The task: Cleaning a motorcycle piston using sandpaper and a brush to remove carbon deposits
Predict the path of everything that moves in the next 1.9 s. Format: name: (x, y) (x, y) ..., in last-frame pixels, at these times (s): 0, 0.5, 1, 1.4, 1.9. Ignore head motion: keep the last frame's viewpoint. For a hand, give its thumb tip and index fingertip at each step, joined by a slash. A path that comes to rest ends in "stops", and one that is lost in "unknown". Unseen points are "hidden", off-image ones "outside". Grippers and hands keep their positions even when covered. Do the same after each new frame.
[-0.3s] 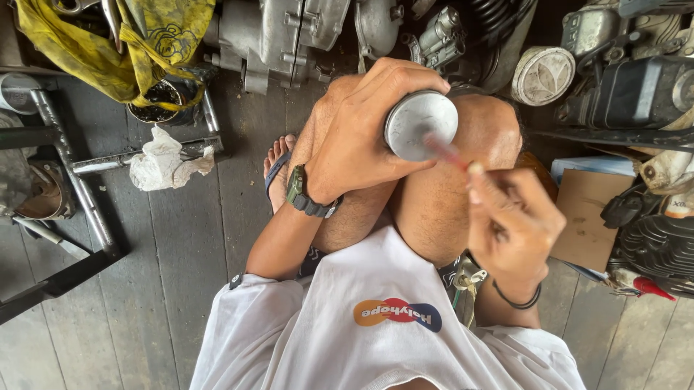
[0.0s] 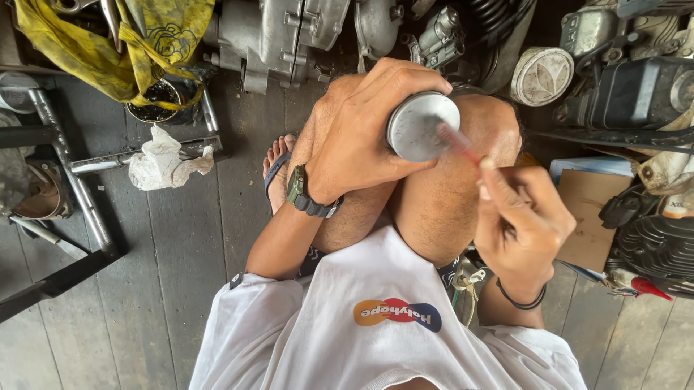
red-handled toothbrush: (464, 148) (456, 152) (469, 143) (439, 163) (470, 150)
left hand: (439, 154)/(444, 91) (442, 155)/(446, 95) (434, 159)/(448, 100) (434, 161)/(447, 97) (433, 165)/(451, 109)
right hand: (476, 180)/(475, 165) (474, 183)/(469, 167) (483, 178)/(481, 162) (472, 182)/(470, 165) (495, 177)/(493, 159)

